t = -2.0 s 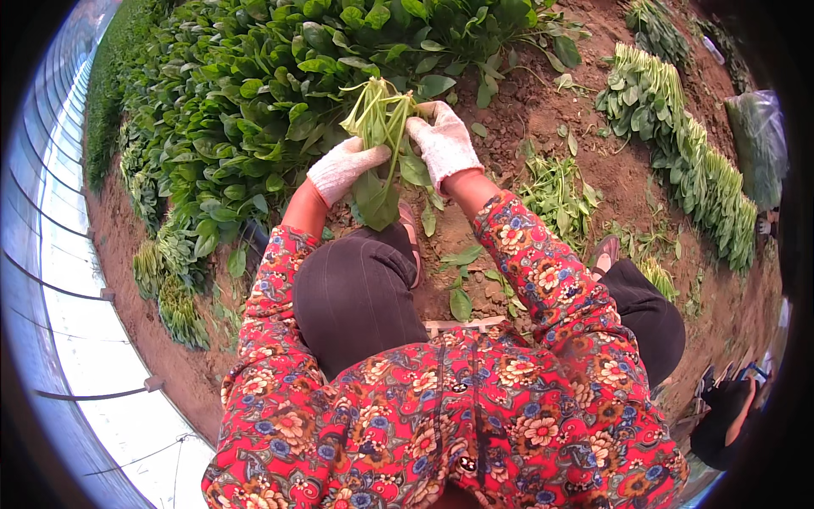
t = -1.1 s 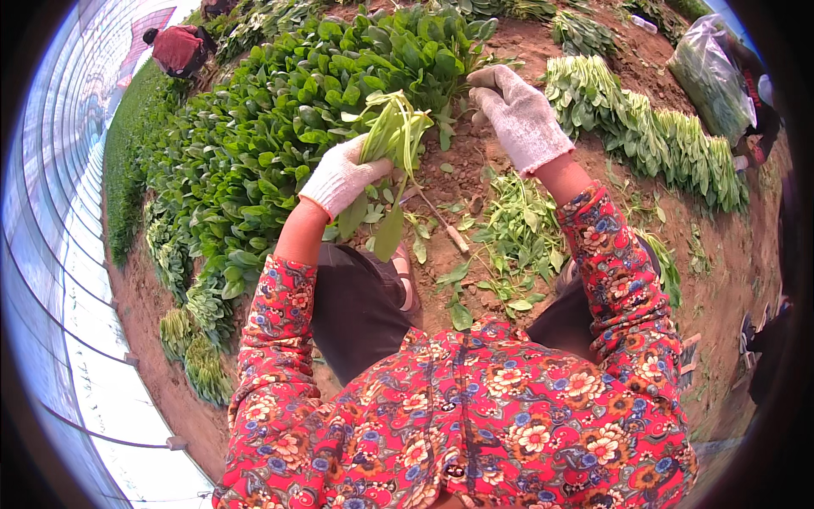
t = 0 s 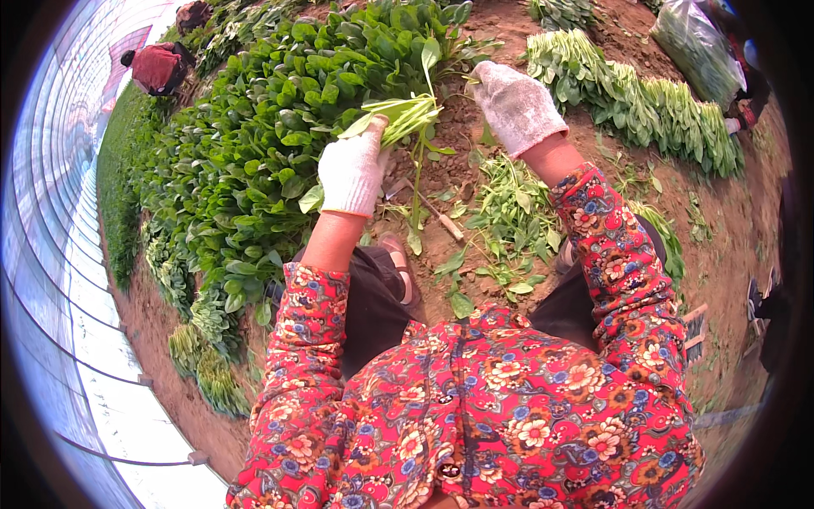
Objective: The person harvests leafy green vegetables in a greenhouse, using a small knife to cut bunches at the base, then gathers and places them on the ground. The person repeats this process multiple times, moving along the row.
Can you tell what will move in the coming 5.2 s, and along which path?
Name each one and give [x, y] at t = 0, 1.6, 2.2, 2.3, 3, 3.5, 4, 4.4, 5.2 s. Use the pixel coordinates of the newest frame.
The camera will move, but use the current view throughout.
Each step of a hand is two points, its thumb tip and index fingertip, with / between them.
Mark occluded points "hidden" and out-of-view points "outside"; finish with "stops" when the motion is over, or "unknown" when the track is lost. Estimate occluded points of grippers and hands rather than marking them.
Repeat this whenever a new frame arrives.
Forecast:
small bunch of leafy greens: [392, 125] [403, 180] [389, 160] [383, 158] [391, 162] [403, 172] [414, 180] [414, 169] [446, 166]
left hand: [385, 147]/[380, 120] [411, 185]/[411, 189] [391, 166]/[397, 171] [384, 161]/[394, 163] [387, 163]/[399, 166] [403, 178]/[418, 167] [421, 194]/[439, 180] [425, 191]/[437, 176] [432, 184]/[450, 150]
right hand: [473, 88]/[480, 79] [469, 99]/[476, 89] [460, 97]/[455, 93] [460, 91]/[460, 75] [454, 100]/[458, 94] [439, 118]/[442, 109] [436, 120]/[438, 112] [431, 142]/[418, 90] [430, 136]/[429, 115]

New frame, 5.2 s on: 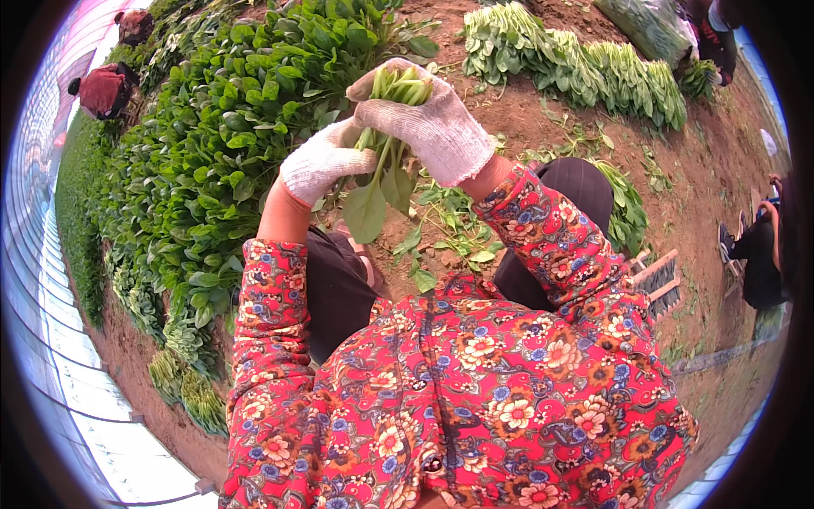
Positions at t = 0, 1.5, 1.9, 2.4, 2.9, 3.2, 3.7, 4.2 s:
small bunch of leafy greens: [387, 137] [565, 219] [569, 204] hidden hidden hidden hidden hidden
small harvesting knife with wooden handle: [395, 194] [395, 194] [395, 194] [395, 194] [395, 194] [395, 194] [395, 194] [359, 209]
left hand: [376, 156]/[391, 124] [371, 156]/[372, 141] [374, 173]/[373, 155] [390, 224]/[399, 200] [373, 210]/[376, 194] [340, 199]/[343, 182] [323, 243]/[324, 221] [363, 263]/[367, 243]
right hand: [367, 108]/[364, 90] [555, 210]/[567, 202] [557, 220]/[561, 219] [572, 147]/[577, 141] [493, 156]/[487, 140] [487, 176]/[483, 168] [390, 210]/[394, 202] [389, 256]/[389, 250]

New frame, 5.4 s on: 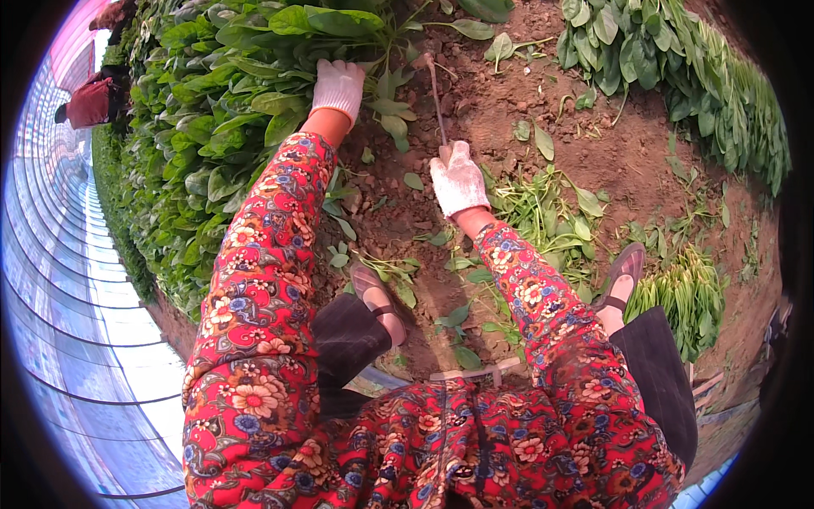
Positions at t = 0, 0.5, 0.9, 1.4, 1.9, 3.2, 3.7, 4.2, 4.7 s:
small harvesting knife with wooden handle: [440, 117] [424, 102] [414, 96] [416, 130] [415, 101] [416, 128] [385, 100] [384, 94] [378, 93]
large bunch of leafy greens: [333, 57] [326, 62] [325, 70] [317, 80] [314, 100] [307, 106] [304, 109] [303, 108] [297, 110]
left hand: [350, 87]/[352, 74] [344, 88]/[348, 68] [341, 88]/[342, 70] [329, 85]/[331, 73] [330, 111]/[335, 91] [316, 112]/[316, 108] [318, 117]/[317, 112] [312, 114]/[314, 96] [305, 104]/[300, 98]
right hand: [435, 159]/[451, 149] [422, 142]/[436, 131] [423, 133]/[430, 133] [419, 171]/[432, 163] [415, 141]/[430, 133] [419, 167]/[431, 158] [393, 137]/[404, 129] [392, 131]/[403, 124] [388, 111]/[398, 105]

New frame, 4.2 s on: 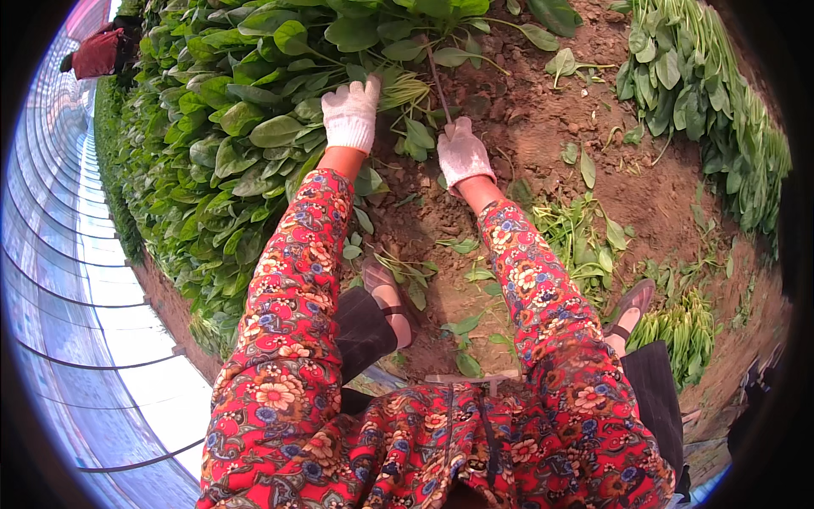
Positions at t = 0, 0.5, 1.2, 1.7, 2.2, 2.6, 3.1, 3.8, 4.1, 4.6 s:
small harvesting knife with wooden handle: [440, 94] [433, 92] [434, 104] [491, 130] [479, 177] [499, 234] stops
large bunch of leafy greens: [364, 94] [356, 94] [355, 91] [361, 113] [357, 123] [286, 193] [271, 270] [304, 216] [295, 248] [278, 292]
left hand: [361, 99]/[366, 81] [354, 87]/[349, 79] [350, 100]/[349, 88] [347, 115]/[352, 92] [344, 146]/[326, 108] [260, 217]/[286, 196] [254, 294]/[260, 254] [275, 228]/[280, 191] [321, 273]/[285, 231] [331, 251]/[280, 223]
right hand: [442, 135]/[454, 130] [441, 113]/[451, 109] [437, 137]/[442, 127] [489, 180]/[503, 171] [484, 219]/[498, 201] [500, 163]/[526, 134] [474, 496]/[555, 458] outside/[406, 503] [365, 452]/[357, 447] [329, 401]/[328, 406]

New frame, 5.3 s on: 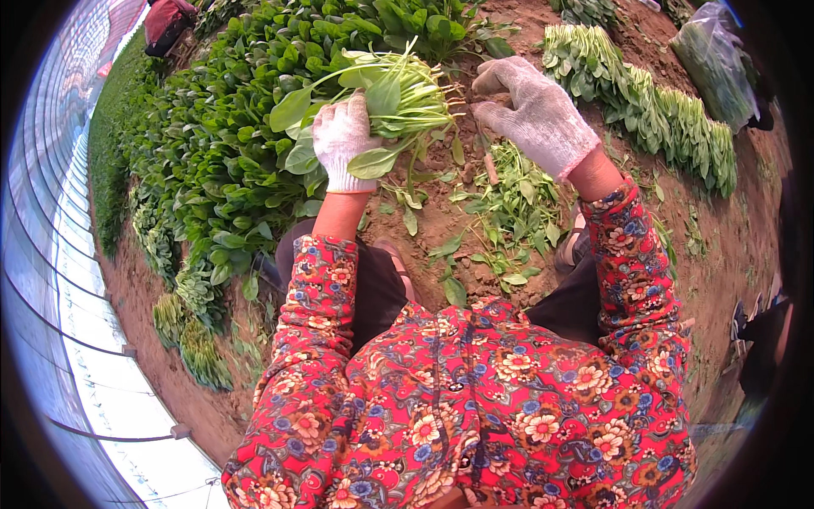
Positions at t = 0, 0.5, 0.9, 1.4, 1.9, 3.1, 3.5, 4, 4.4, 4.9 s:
large bunch of leafy greens: [379, 108] [390, 106] [376, 104] [384, 102] [392, 108] [396, 113] [402, 114] [404, 119] [387, 125] [386, 118]
left hand: [376, 133]/[360, 91] [377, 127]/[371, 90] [359, 126]/[353, 91] [360, 121]/[363, 88] [370, 122]/[380, 91] [375, 121]/[385, 91] [379, 121]/[390, 94] [381, 124]/[391, 96] [386, 129]/[380, 102] [391, 116]/[387, 94]
right hand: [481, 107]/[490, 98] [450, 102]/[464, 100] [489, 99]/[504, 94] [476, 84]/[485, 76] [451, 97]/[462, 95] [464, 96]/[462, 90] [486, 84]/[476, 63] [510, 67]/[510, 55] [518, 97]/[517, 84] [419, 105]/[426, 74]

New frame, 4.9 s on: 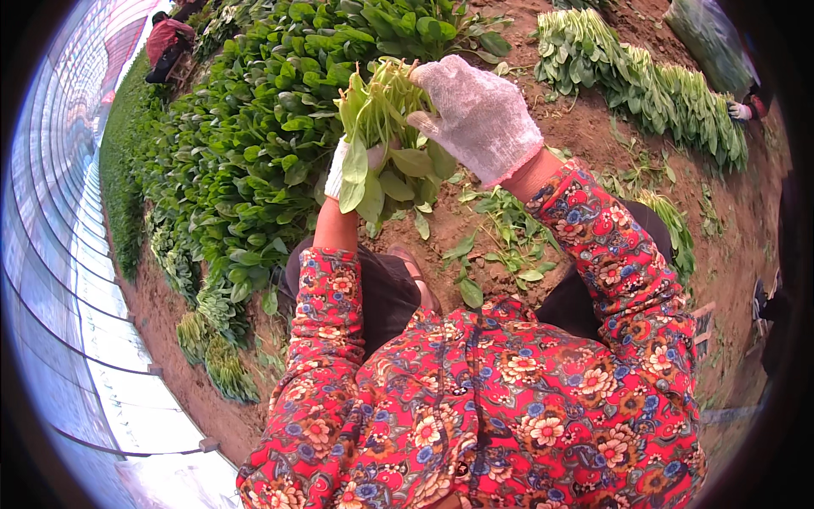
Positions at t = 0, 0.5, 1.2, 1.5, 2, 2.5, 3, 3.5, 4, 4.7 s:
large bunch of leafy greens: [387, 134] [397, 141] [399, 135] [407, 141] [415, 135] [409, 128] [413, 134] [413, 131] [422, 135] [422, 133]
left hand: [393, 131]/[388, 109] [402, 144]/[399, 124] [403, 133]/[400, 111] [411, 134]/[408, 111] [411, 136]/[408, 116] [414, 140]/[405, 117] [421, 145]/[414, 125] [419, 143]/[411, 123] [424, 152]/[416, 124] [417, 151]/[409, 125]
right hand: [417, 115]/[421, 80] [431, 84]/[438, 74] [448, 88]/[444, 67] [417, 100]/[430, 79] [439, 75]/[451, 66] [457, 92]/[447, 69] [438, 87]/[435, 75] [467, 73]/[458, 54] [439, 96]/[446, 82] [450, 88]/[452, 80]

